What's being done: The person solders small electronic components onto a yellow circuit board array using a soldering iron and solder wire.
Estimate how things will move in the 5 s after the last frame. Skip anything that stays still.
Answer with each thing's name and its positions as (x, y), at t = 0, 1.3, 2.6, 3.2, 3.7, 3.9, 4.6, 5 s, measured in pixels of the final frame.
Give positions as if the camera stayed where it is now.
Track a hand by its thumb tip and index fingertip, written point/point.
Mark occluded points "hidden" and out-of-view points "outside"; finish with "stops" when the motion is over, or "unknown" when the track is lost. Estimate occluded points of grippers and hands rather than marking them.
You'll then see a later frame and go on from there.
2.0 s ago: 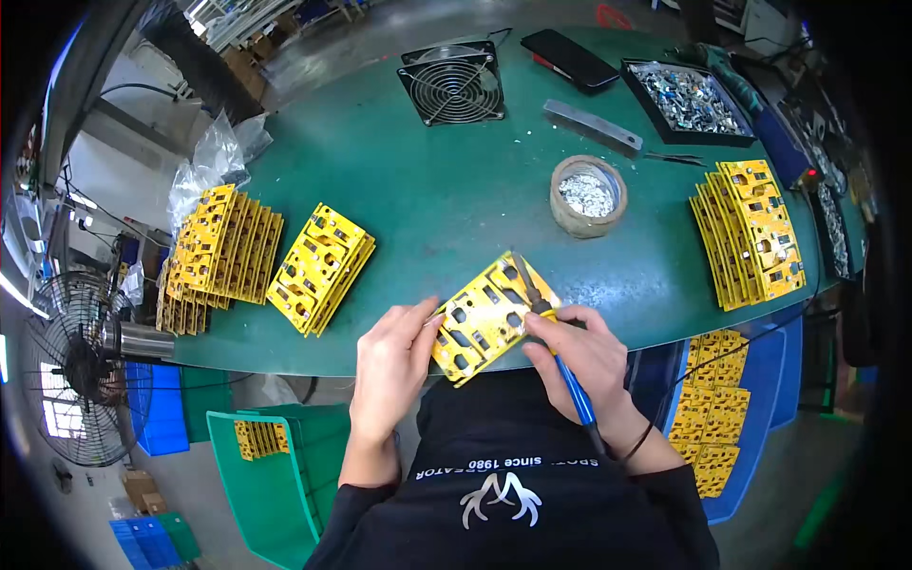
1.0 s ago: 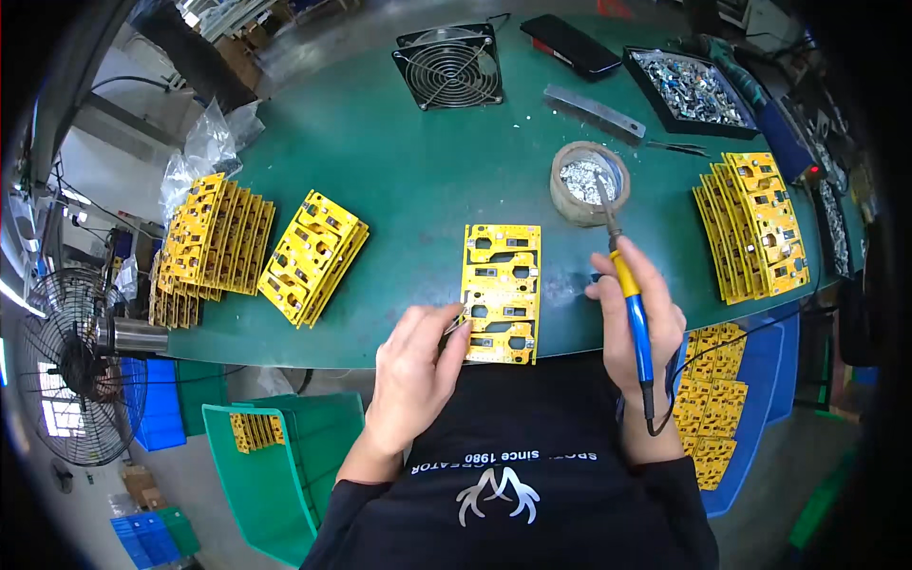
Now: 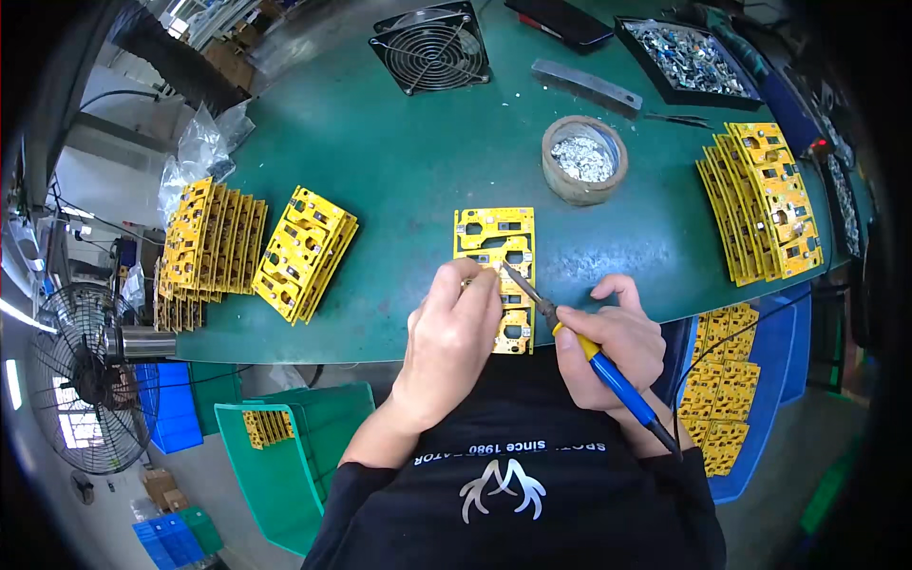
soldering iron with blue and yellow handle: (589, 349) (588, 346) (591, 338) (589, 336) (635, 317) (649, 279) (645, 281) (621, 330)
yellow circuit board array: (494, 281) (494, 281) (494, 281) (494, 281) (494, 281) (494, 281) (495, 267) (475, 244)
left hand: (490, 291)/(495, 275) (480, 306)/(489, 267) (498, 288)/(492, 276) (497, 289)/(493, 279) (481, 302)/(479, 296) (471, 320)/(469, 313) (500, 341)/(479, 315) (476, 323)/(460, 302)
right hand: (565, 332)/(560, 313) (567, 330)/(565, 313) (564, 320)/(566, 306) (565, 319)/(564, 307) (609, 295)/(609, 281) (625, 258)/(634, 233) (626, 262)/(630, 233) (594, 310)/(596, 293)

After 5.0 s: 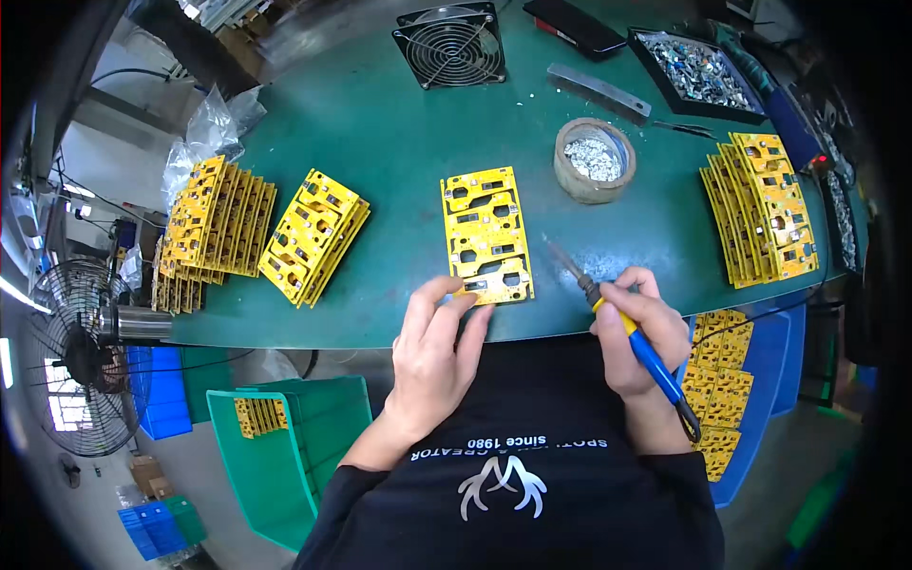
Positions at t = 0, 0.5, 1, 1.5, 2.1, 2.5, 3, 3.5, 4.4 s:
soldering iron with blue and yellow handle: (626, 325) (590, 359) (587, 363) (581, 365) (580, 361) (587, 362) (608, 347) (658, 260) (552, 295)
yellow circuit board array: (486, 237) (484, 235) (484, 235) (484, 235) (484, 235) (484, 235) (484, 235) (487, 252) (493, 257)
left hand: (483, 315)/(469, 292) (483, 315)/(484, 300) (489, 320)/(491, 305) (488, 315)/(492, 299) (478, 311)/(486, 287) (477, 312)/(486, 288) (472, 318)/(484, 287) (493, 329)/(495, 301) (481, 322)/(488, 300)
right hand: (599, 304)/(602, 288) (564, 345)/(565, 332) (558, 349)/(559, 336) (551, 352)/(554, 338) (553, 349)/(554, 338) (562, 344)/(560, 333) (580, 329)/(581, 316) (636, 245)/(649, 218) (502, 341)/(533, 263)

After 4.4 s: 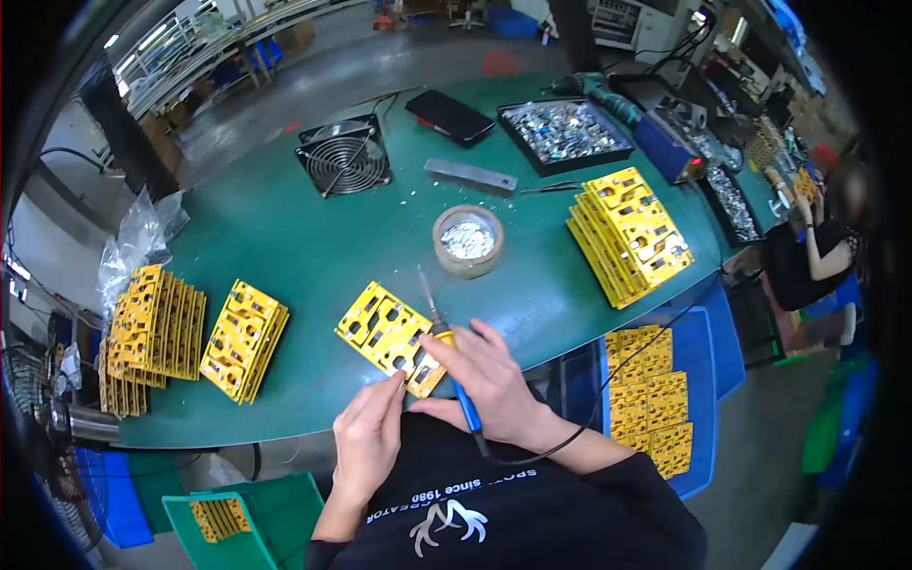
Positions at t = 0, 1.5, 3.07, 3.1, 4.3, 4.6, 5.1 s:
soldering iron with blue and yellow handle: (452, 359) (691, 281) (458, 350) (456, 350) (516, 326) (521, 325) (494, 372)
yellow circuit board array: (395, 338) (638, 216) stops
yellow circuit board array: (239, 339) (239, 339) (373, 347) (376, 348) (405, 349) stops
left hand: (397, 395)/(399, 375) (280, 389)/(264, 372) (373, 412)/(336, 360) (379, 414)/(341, 360) (379, 386)/(370, 381) (390, 365)/(390, 359) (405, 361)/(405, 348)
right hand: (419, 406)/(428, 337) (662, 279)/(691, 236) (437, 371)/(430, 336) (436, 372)/(428, 338) (487, 329)/(488, 291) (496, 322)/(500, 283) (469, 373)/(466, 349)

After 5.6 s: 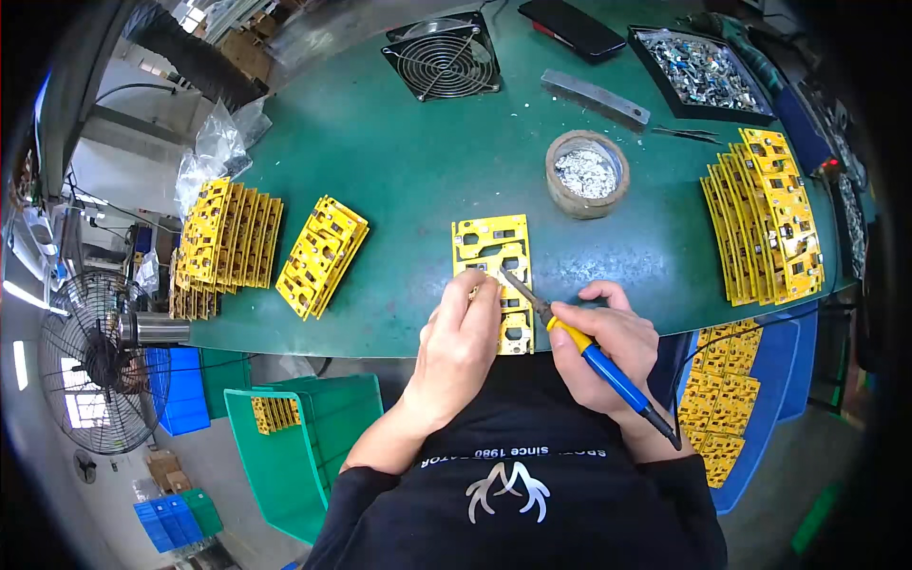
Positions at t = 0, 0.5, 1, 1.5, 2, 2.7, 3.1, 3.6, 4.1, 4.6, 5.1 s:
soldering iron with blue and yellow handle: (581, 342) (570, 352) (597, 343) (632, 287) (574, 378) (564, 380) (557, 385) (555, 388) (582, 373) (639, 295) (632, 307)
yellow circuit board array: (493, 284) (493, 284) (493, 283) (478, 251) (478, 249) (478, 249) (478, 249) (478, 249) (477, 248) (480, 277) (477, 282)
left hand: (492, 299)/(495, 283) (490, 298)/(493, 279) (481, 322)/(490, 274) (473, 265)/(470, 243) (477, 330)/(476, 312) (479, 328)/(481, 312) (470, 334)/(476, 302) (453, 343)/(481, 300) (458, 347)/(477, 300) (490, 316)/(498, 296) (457, 258)/(463, 236)
right hand: (556, 332)/(555, 311) (547, 343)/(545, 320) (569, 331)/(572, 305) (610, 271)/(620, 240) (548, 364)/(547, 345) (539, 367)/(538, 349) (536, 371)/(534, 354) (536, 372)/(534, 355) (556, 358)/(556, 341) (613, 278)/(627, 246) (606, 292)/(619, 261)

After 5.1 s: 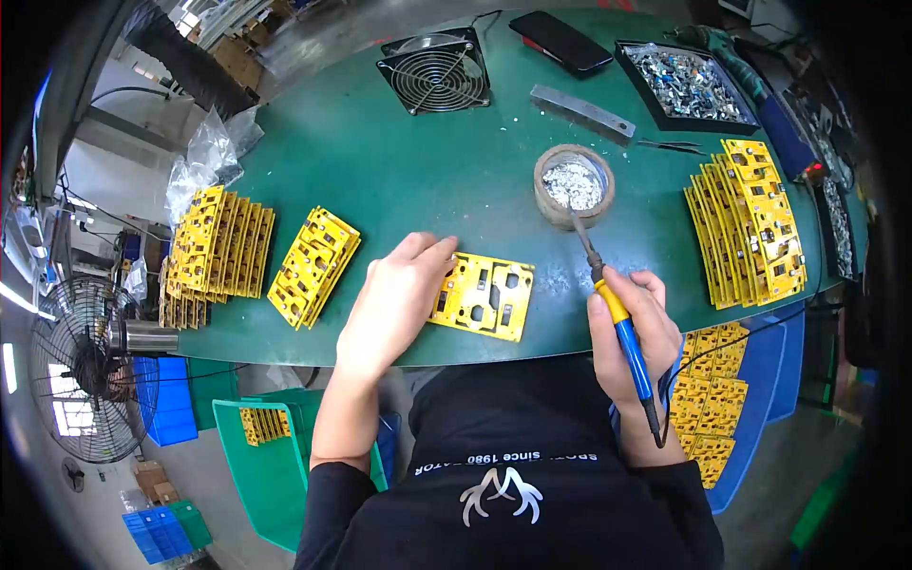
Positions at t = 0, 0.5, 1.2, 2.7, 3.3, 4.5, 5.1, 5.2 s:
soldering iron with blue and yellow handle: (618, 313) (626, 303) (571, 356) (625, 294) (569, 378) (553, 387) (602, 320) (581, 326)
yellow circuit board array: (467, 292) (475, 299) (478, 297) (477, 280) (469, 259) (469, 259) (479, 275) (482, 283)
left hand: (448, 269)/(454, 247) (443, 320)/(434, 309) (471, 310)/(474, 299) (469, 313)/(471, 272) (465, 335)/(463, 320) (451, 353)/(470, 311) (497, 360)/(510, 334) (511, 370)/(521, 350)
right hand: (594, 300)/(605, 269) (600, 286)/(612, 257) (543, 345)/(543, 326) (598, 282)/(608, 253) (544, 364)/(542, 346) (531, 372)/(530, 355) (570, 305)/(576, 274) (548, 316)/(555, 284)

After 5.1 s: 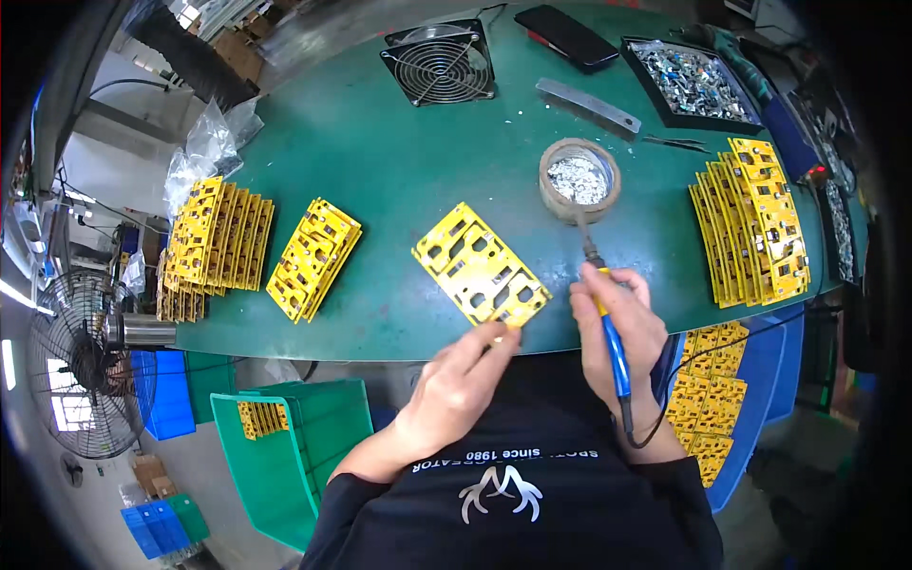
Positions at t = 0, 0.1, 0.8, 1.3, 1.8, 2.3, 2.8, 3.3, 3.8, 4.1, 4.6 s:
soldering iron with blue and yellow handle: (606, 316) (585, 322) (570, 313) (804, 328) (822, 286) (805, 353) (539, 331) (614, 294) (563, 363) (559, 361) (549, 363)
yellow circuit board array: (482, 269) (485, 277) (510, 278) (759, 212) (777, 216) stops
yellow circuit board array: (312, 259) (312, 259) (313, 254) (310, 255) (311, 256) (360, 264) (484, 288) stops
left hand: (499, 355)/(513, 329) (513, 366)/(524, 346) (316, 297)/(278, 272) (304, 294)/(280, 266) (306, 294)/(280, 265) (368, 314)/(327, 275) (478, 358)/(452, 309) (464, 311)/(463, 300) (481, 307)/(482, 290) stops
right hand: (574, 300)/(581, 269) (552, 311)/(560, 280) (531, 344)/(552, 271) (744, 308)/(820, 266) (778, 282)/(828, 237) (767, 328)/(824, 297) (514, 348)/(514, 305) (587, 292)/(600, 256) (539, 352)/(541, 331) (534, 352)/(538, 330) (529, 353)/(530, 332)

